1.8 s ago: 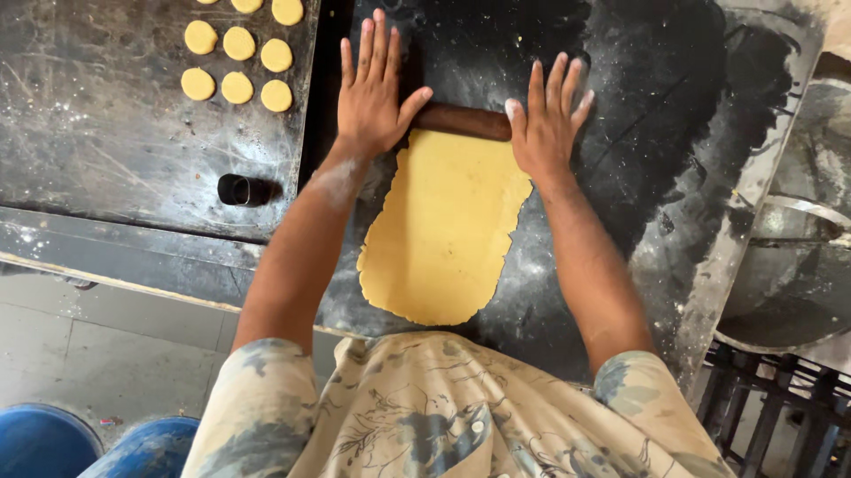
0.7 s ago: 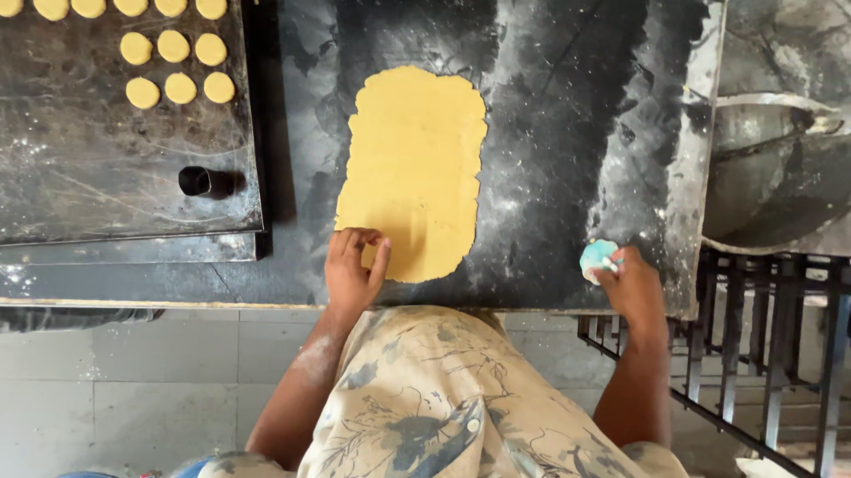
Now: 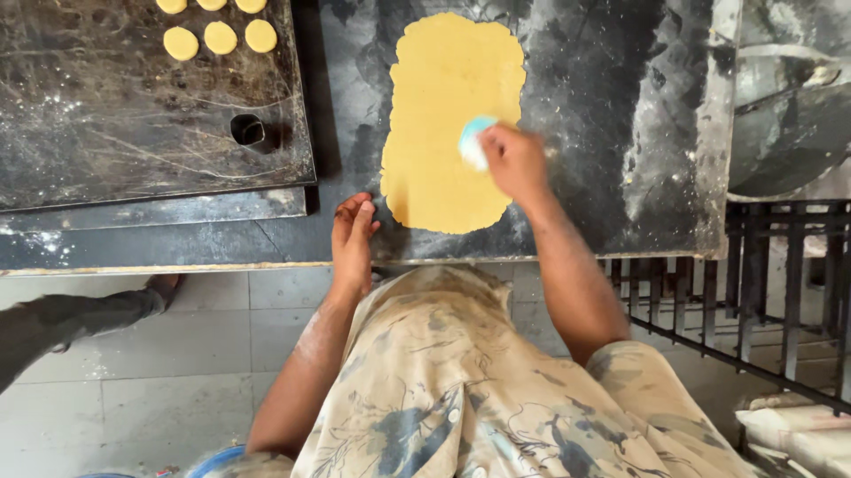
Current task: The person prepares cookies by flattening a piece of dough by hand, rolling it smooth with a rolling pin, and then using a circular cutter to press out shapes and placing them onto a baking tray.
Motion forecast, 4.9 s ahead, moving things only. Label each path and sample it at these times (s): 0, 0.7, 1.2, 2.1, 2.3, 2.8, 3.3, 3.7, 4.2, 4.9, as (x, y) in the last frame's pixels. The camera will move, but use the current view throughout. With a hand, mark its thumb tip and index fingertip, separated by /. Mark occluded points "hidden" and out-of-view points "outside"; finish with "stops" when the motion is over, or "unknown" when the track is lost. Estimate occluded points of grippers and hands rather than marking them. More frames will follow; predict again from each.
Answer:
turquoise and white round brush: (477, 142) (444, 67) (413, 178) (459, 113) (489, 100) (468, 212) (504, 122) (486, 26) (619, 145) (620, 162)
left hand: (368, 206)/(369, 198) (378, 216)/(389, 209) (359, 213)/(375, 205) (366, 220)/(384, 217) (362, 224)/(374, 215) (379, 213)/(391, 207) (374, 226)/(386, 219) (330, 251)/(341, 262) (292, 239)/(293, 238) outside
right hand: (481, 135)/(483, 136) (446, 39)/(455, 58) (407, 172)/(425, 188) (465, 87)/(475, 104) (499, 76)/(502, 91) (469, 193)/(478, 211) (509, 94)/(518, 112) (485, 10)/(494, 31) (615, 141)/(622, 135) (344, 152)/(363, 168)

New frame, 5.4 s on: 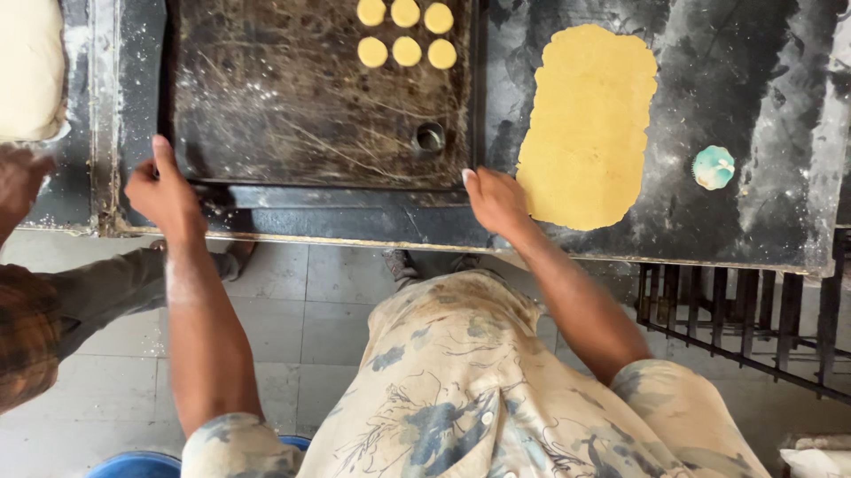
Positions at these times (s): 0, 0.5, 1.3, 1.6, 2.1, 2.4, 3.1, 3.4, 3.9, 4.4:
dark metal baking tray: (319, 73) (407, 166) stops
round metal cookie cutter: (428, 137) (428, 137) (614, 230) (593, 244) (601, 222) (611, 229) (600, 209) (586, 210) (599, 200) (617, 189)
left hand: (159, 138)/(172, 163) (245, 187)/(215, 179) (517, 239)/(513, 222) (516, 260)/(518, 247) (512, 254)/(514, 248) (500, 257)/(507, 247) (515, 243)/(519, 208) (512, 238)/(516, 214) (500, 219)/(510, 186) (510, 211)/(510, 180)
right hand: (469, 173)/(479, 189) (516, 188)/(530, 171) (593, 244)/(596, 237) (569, 252)/(574, 248) (601, 220)/(590, 221) (600, 238)/(593, 234) (583, 218)/(587, 213) (562, 222)/(567, 218) (589, 201)/(583, 198) (592, 197)/(597, 189)

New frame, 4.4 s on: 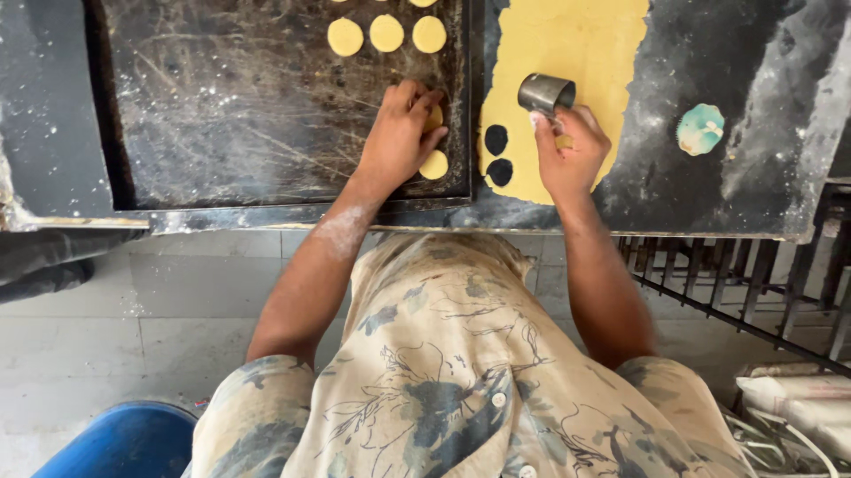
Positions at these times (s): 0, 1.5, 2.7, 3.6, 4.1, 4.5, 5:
round metal cookie cutter: (547, 94) (554, 68) (503, 54) (499, 44) (537, 12) outside outside
round yellow dough cookie: (432, 118) (449, 114) stops
round yellow dough cookie: hidden hidden hidden hidden (358, 65) (372, 63) (371, 50)
left hand: (440, 133)/(439, 95) (441, 101)/(445, 59) (415, 101)/(417, 57) (375, 83)/(372, 44) (377, 95)/(369, 52) (375, 93)/(372, 59) (372, 96)/(360, 63)
right hand: (532, 118)/(538, 108) (540, 91)/(548, 86) (491, 77)/(498, 67) (505, 61)/(499, 57) (528, 42)/(534, 32) (560, 14)/(564, 20) outside

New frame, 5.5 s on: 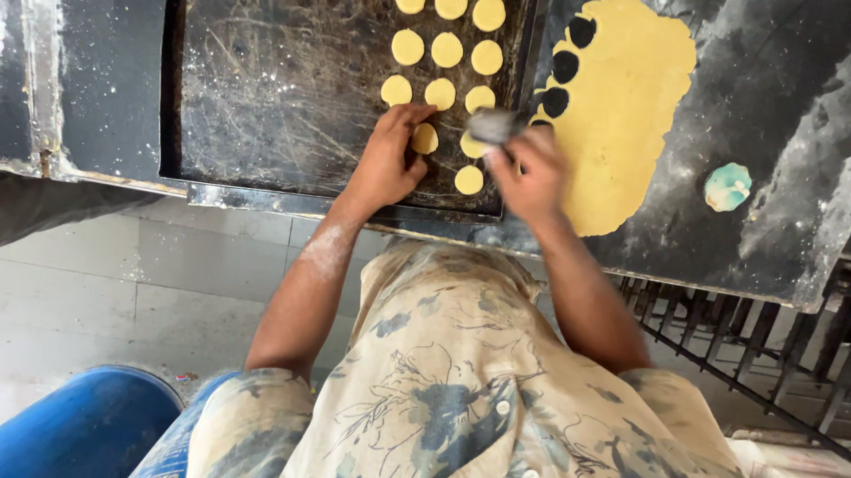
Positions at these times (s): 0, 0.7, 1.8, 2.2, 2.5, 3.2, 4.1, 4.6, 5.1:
round metal cookie cutter: (493, 126) (571, 185) (495, 167) (571, 163) (570, 166) (424, 165) (579, 124) (635, 118) (579, 143)
round yellow dough cookie: (424, 138) hidden (467, 134) stops
round yellow dough cookie: hidden hidden (477, 170) (456, 168) (458, 169) hidden (445, 174) stops
left hand: (416, 156)/(431, 106) (444, 194)/(433, 129) (426, 171)/(440, 145) (446, 182)/(457, 151) (449, 179)/(459, 157) (400, 170)/(419, 131) (398, 160)/(401, 133) (439, 149)/(441, 117) (513, 134)/(514, 121)
right hand: (489, 149)/(496, 139) (564, 204)/(568, 198) (498, 194)/(500, 185) (552, 177)/(561, 179) (561, 174)/(566, 174) (440, 194)/(447, 184) (604, 121)/(592, 125) (627, 135)/(621, 138) (572, 159)/(576, 152)

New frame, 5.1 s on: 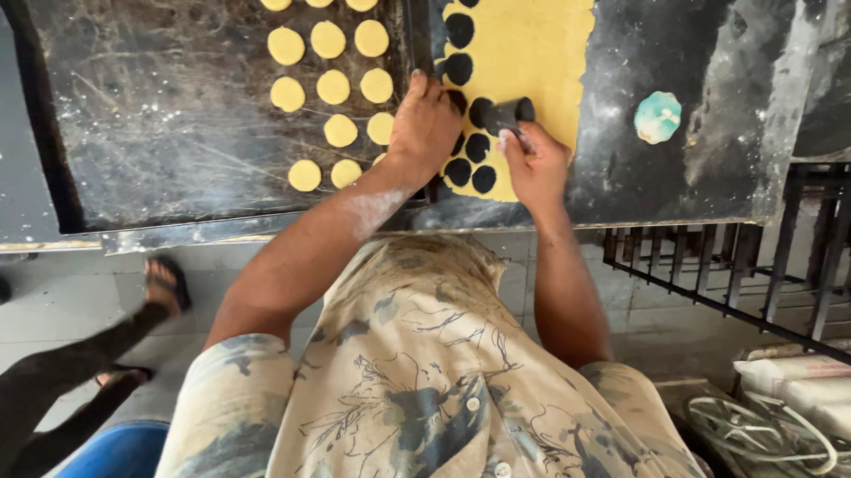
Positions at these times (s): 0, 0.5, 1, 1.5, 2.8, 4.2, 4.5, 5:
round metal cookie cutter: (509, 116) (500, 78) (510, 95) (322, 152) (523, 174) (530, 150) (497, 159) (509, 137)
round yellow dough cookie: hidden hidden (306, 155) (289, 136) stops
round yellow dough cookie: hidden hidden (486, 105) (198, 206) (288, 195) (207, 174) stops
left hand: (443, 118)/(443, 105) (443, 132)/(450, 120) (302, 153)/(300, 145) (279, 183)/(271, 166) (279, 188)/(279, 156) (236, 188)/(230, 167) (235, 184)/(234, 163) (220, 190)/(211, 167)
right hand: (505, 133)/(509, 125) (491, 94)/(496, 94) (533, 91)/(520, 95) (339, 171)/(340, 156) (515, 184)/(518, 185) (514, 167)/(513, 168) (492, 173)/(494, 171) (522, 136)/(516, 138)

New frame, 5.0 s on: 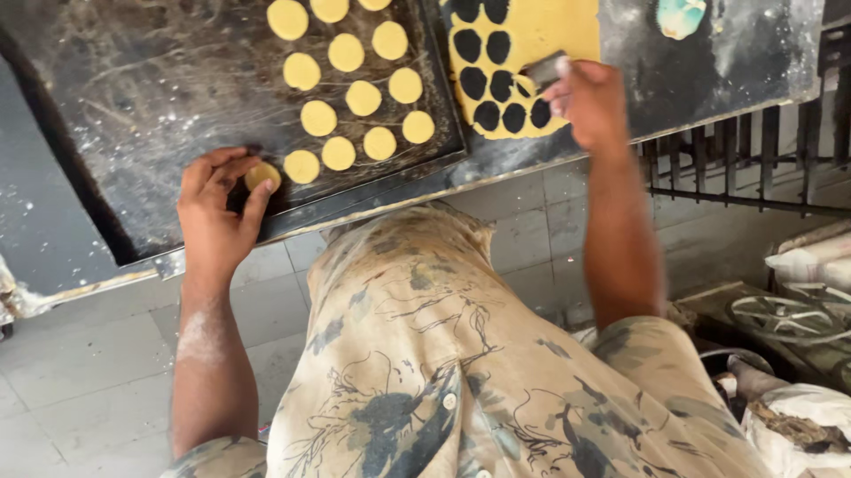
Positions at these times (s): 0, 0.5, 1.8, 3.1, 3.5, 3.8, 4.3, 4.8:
round metal cookie cutter: (545, 72) (295, 162) (548, 45) (545, 116) (534, 104) (546, 99) (441, 107) (323, 120)
round yellow dough cookie: (262, 177) (226, 182) stops
round yellow dough cookie: (524, 85) (262, 188) (223, 187) (164, 201) stops
round yellow dough cookie: hidden hidden hidden hidden hidden (449, 84) (284, 171) (173, 211)
round yellow dough cookie: hidden hidden hidden hidden hidden (527, 105) (416, 118) (279, 141)
left hand: (267, 184)/(254, 162) (205, 197)/(199, 160) (243, 196)/(225, 173) (450, 78)/(464, 36) (453, 70)/(462, 48) (446, 80)/(454, 58) (291, 173)/(283, 152) (180, 210)/(164, 192)
right hand: (561, 66)/(553, 71) (320, 160)/(309, 169) (542, 58)/(545, 63) (542, 129)/(537, 131) (522, 111)/(524, 115) (566, 91)/(559, 96) (470, 110)/(453, 116) (330, 145)/(336, 137)

